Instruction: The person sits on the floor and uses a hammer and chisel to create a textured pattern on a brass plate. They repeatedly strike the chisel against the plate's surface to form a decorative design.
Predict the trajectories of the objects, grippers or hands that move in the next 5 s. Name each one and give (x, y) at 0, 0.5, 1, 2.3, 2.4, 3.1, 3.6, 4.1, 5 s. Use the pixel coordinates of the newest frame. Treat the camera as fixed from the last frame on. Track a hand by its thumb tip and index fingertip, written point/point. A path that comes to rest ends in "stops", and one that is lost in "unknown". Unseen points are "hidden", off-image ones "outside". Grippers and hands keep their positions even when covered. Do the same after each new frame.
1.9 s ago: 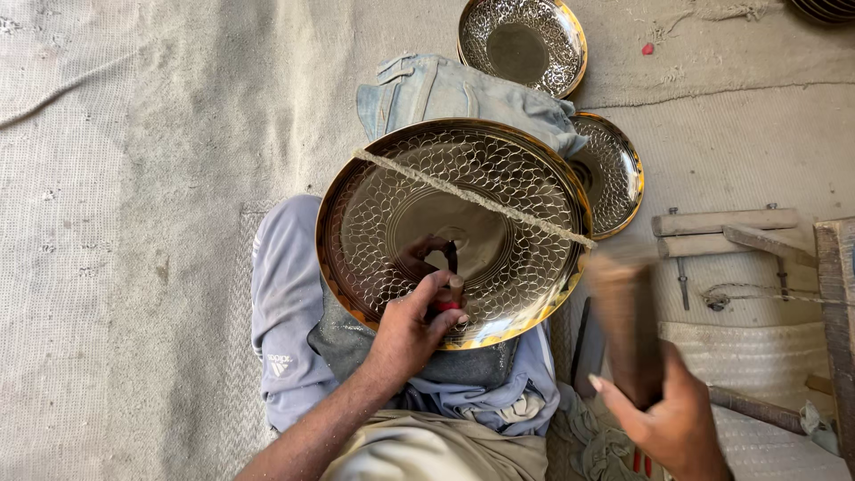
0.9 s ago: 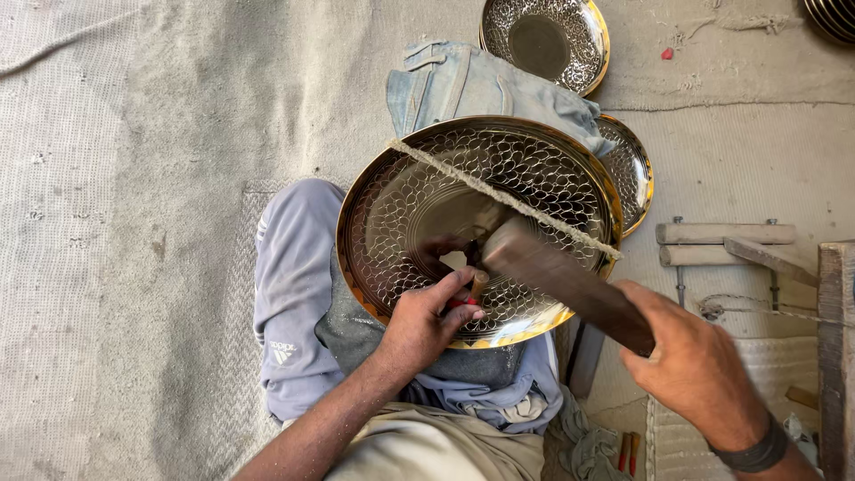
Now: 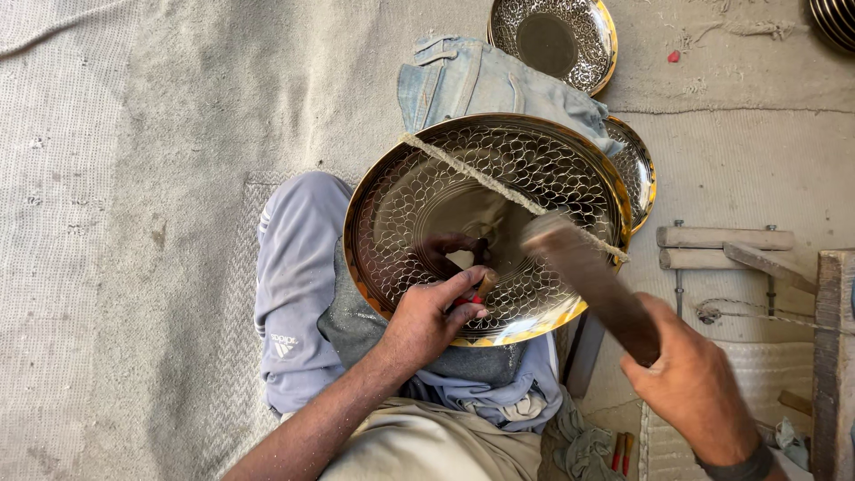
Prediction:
wooden mallet stick: (609, 305) (613, 310) (595, 327) (595, 384) (646, 406) (627, 388) (584, 388) (619, 384) (625, 385)
small chisel with red band: (482, 289) (483, 290) (479, 294) (510, 323) (510, 324) (510, 326) (511, 327) (518, 317) (521, 317)
left hand: (480, 312)/(483, 271) (482, 312)/(488, 270) (479, 315)/(485, 272) (495, 337)/(532, 309) (495, 339)/(526, 313) (496, 339)/(532, 315) (497, 333)/(528, 321) (506, 331)/(547, 302) (504, 333)/(538, 310)
right hand: (620, 358)/(639, 296) (609, 353)/(630, 296) (626, 361)/(631, 313) (571, 409)/(602, 381) (585, 411)/(626, 388) (580, 402)/(607, 385) (576, 423)/(613, 383) (572, 416)/(600, 387) (583, 402)/(608, 387)

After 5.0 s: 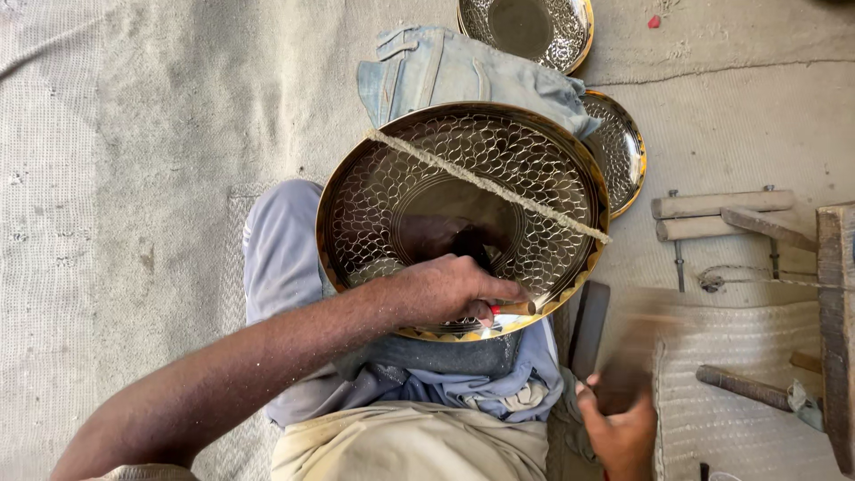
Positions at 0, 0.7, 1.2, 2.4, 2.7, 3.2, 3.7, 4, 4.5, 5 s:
wooden mallet stick: (628, 367) (584, 371) (638, 372) (593, 367) (645, 368) (643, 368) (603, 364) (578, 363) (586, 335) (598, 340)
small chisel with red band: (509, 309) (505, 314) (509, 312) (504, 311) (507, 310) (507, 306) (503, 312) (502, 304) (497, 296) (498, 296)
left hand: (492, 327)/(526, 300) (494, 329)/(531, 305) (493, 321)/(528, 302) (492, 325)/(532, 297) (493, 320)/(530, 299) (490, 319)/(527, 296) (494, 315)/(530, 300) (489, 317)/(526, 294) (486, 311)/(519, 280) (484, 313)/(516, 281)
right hand: (586, 388)/(610, 372) (574, 394)/(601, 360) (579, 386)/(616, 364) (560, 394)/(593, 364) (586, 376)/(612, 363) (592, 381)/(621, 365) (588, 392)/(623, 359) (570, 409)/(605, 363) (590, 383)/(617, 338) (593, 377)/(619, 334)

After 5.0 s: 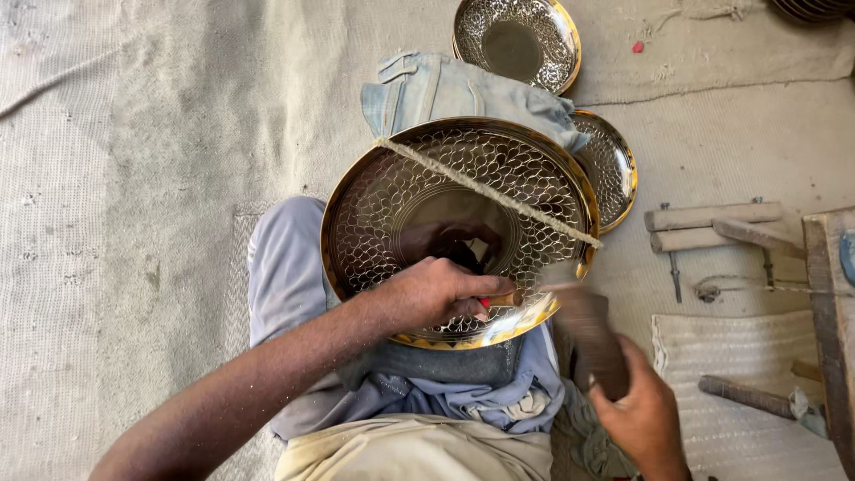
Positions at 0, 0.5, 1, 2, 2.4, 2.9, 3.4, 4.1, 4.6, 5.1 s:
wooden mallet stick: (594, 345) (591, 337) (590, 349) (578, 331) (593, 343) (644, 339) (697, 350) (644, 317) (579, 327) (623, 318)
small chisel with red band: (496, 301) (496, 301) (497, 301) (496, 291) (499, 289) (499, 287) (491, 276) (491, 281) stops
left hand: (482, 318)/(513, 285) (483, 319)/(515, 286) (486, 315)/(517, 286) (485, 305)/(520, 273) (486, 310)/(521, 278) (485, 307)/(520, 275) (479, 296)/(501, 259) stops
right hand: (592, 383)/(615, 338) (596, 381)/(621, 336) (587, 383)/(611, 345) (587, 375)/(605, 333) (594, 380)/(619, 339) (596, 367)/(633, 338) (616, 361)/(658, 323) (604, 347)/(631, 317) (596, 368)/(609, 324) (589, 356)/(614, 318)

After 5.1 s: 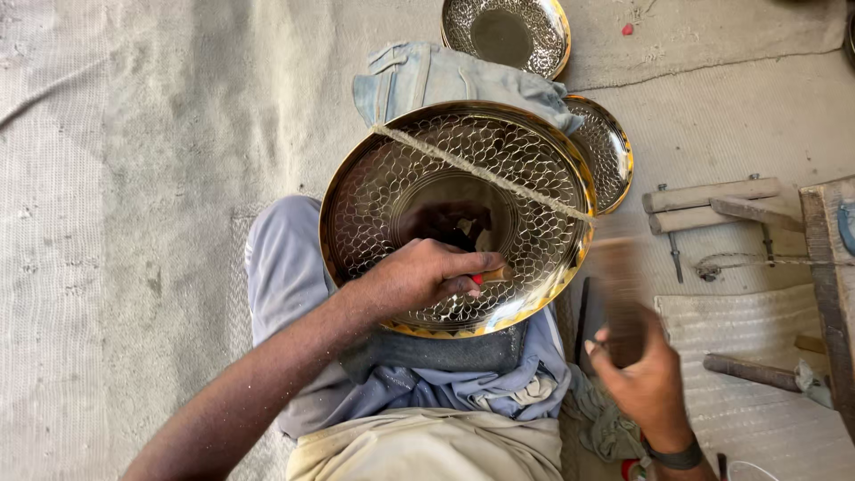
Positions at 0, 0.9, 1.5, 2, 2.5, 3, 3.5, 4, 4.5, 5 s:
wooden mallet stick: (623, 307) (583, 323) (586, 319) (599, 306) (592, 272) (689, 259) (714, 277) (692, 267) (652, 274) (587, 300)
small chisel with red band: (488, 277) (485, 277) (483, 276) (470, 257) (471, 260) (476, 255) (475, 255) (476, 260) (479, 259) (474, 267)
left hand: (478, 289)/(503, 256) (474, 293)/(497, 260) (472, 294)/(502, 261) (475, 279)/(474, 245) (477, 281)/(480, 248) stops
right hand: (591, 346)/(614, 307) (589, 358)/(614, 310) (594, 359)/(617, 309) (587, 346)/(617, 299) (627, 304)/(619, 245) (611, 310)/(629, 266) (618, 315)/(632, 284) (612, 314)/(631, 281) (613, 310)/(636, 270) (619, 340)/(623, 286)

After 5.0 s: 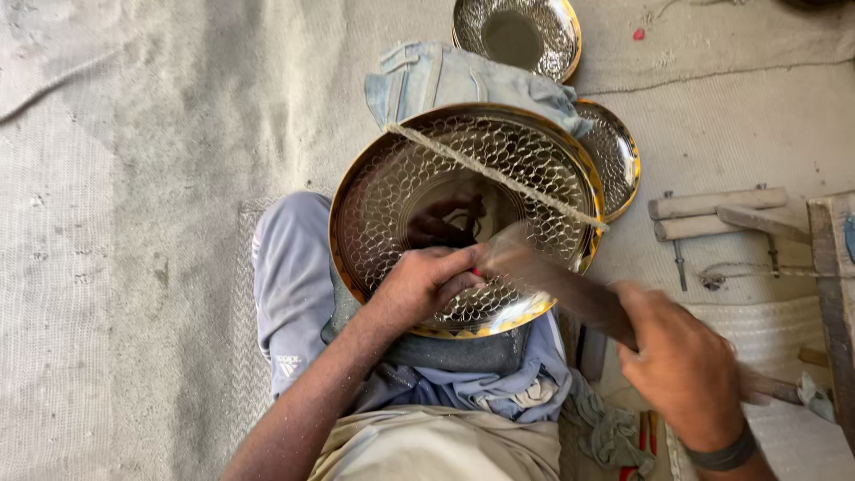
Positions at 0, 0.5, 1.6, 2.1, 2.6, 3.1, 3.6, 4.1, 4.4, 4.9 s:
wooden mallet stick: (592, 302) (629, 293) (620, 287) (635, 287) (615, 301) (600, 326) (595, 329) (618, 303) (592, 316) (636, 318)
small chisel with red band: (480, 269) (478, 256) (492, 257) (495, 260) (495, 265) (494, 269) (496, 295) stops
left hand: (476, 285)/(487, 253) (490, 277)/(483, 249) (487, 277)/(496, 243) (488, 280)/(499, 244) (484, 284)/(503, 247) (484, 285)/(506, 247) (488, 318)/(506, 275) (490, 308)/(507, 266) (487, 307)/(505, 264) (483, 307)/(505, 268)
right hand: (624, 342)/(629, 289) (613, 339)/(644, 285) (639, 339)/(657, 271) (631, 333)/(657, 277) (624, 346)/(648, 281) (616, 368)/(638, 307) (583, 364)/(614, 320) (612, 347)/(627, 296) (611, 362)/(622, 301) (607, 353)/(623, 321)

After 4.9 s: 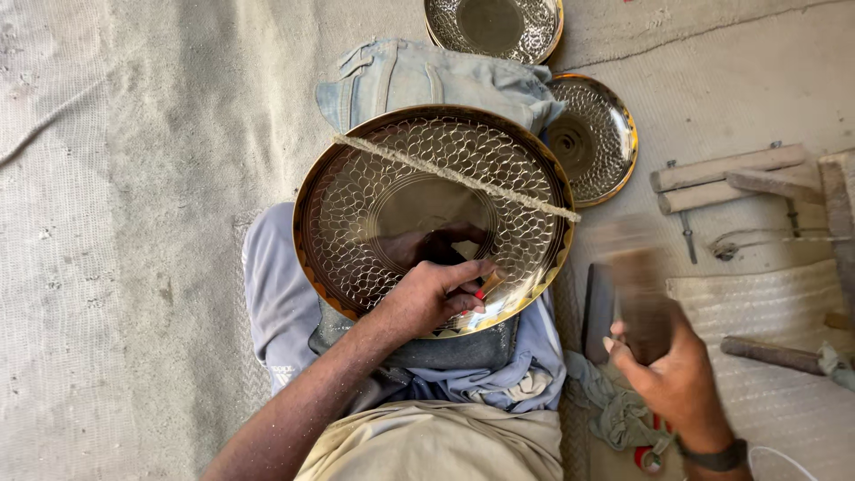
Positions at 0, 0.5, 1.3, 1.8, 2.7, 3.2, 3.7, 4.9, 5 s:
wooden mallet stick: (640, 305) (580, 330) (575, 339) (630, 335) (614, 336) (605, 342) (576, 351) (566, 353) (624, 341)
small chisel with red band: (488, 286) (482, 290) (482, 296) (483, 298) (484, 300) (487, 305) (485, 306) (474, 299) (472, 298)
left hand: (476, 304)/(496, 263) (475, 311)/(493, 270) (471, 314)/(494, 277) (474, 317)/(497, 278) (469, 314)/(499, 279) (471, 321)/(503, 286) (469, 320)/(502, 289) (464, 319)/(488, 280) (465, 317)/(490, 278)
right hand: (610, 342)/(626, 308) (604, 371)/(613, 304) (602, 388)/(607, 317) (591, 378)/(615, 345) (594, 375)/(616, 336) (587, 381)/(609, 337) (592, 399)/(612, 336) (588, 403)/(603, 346) (583, 382)/(607, 355)

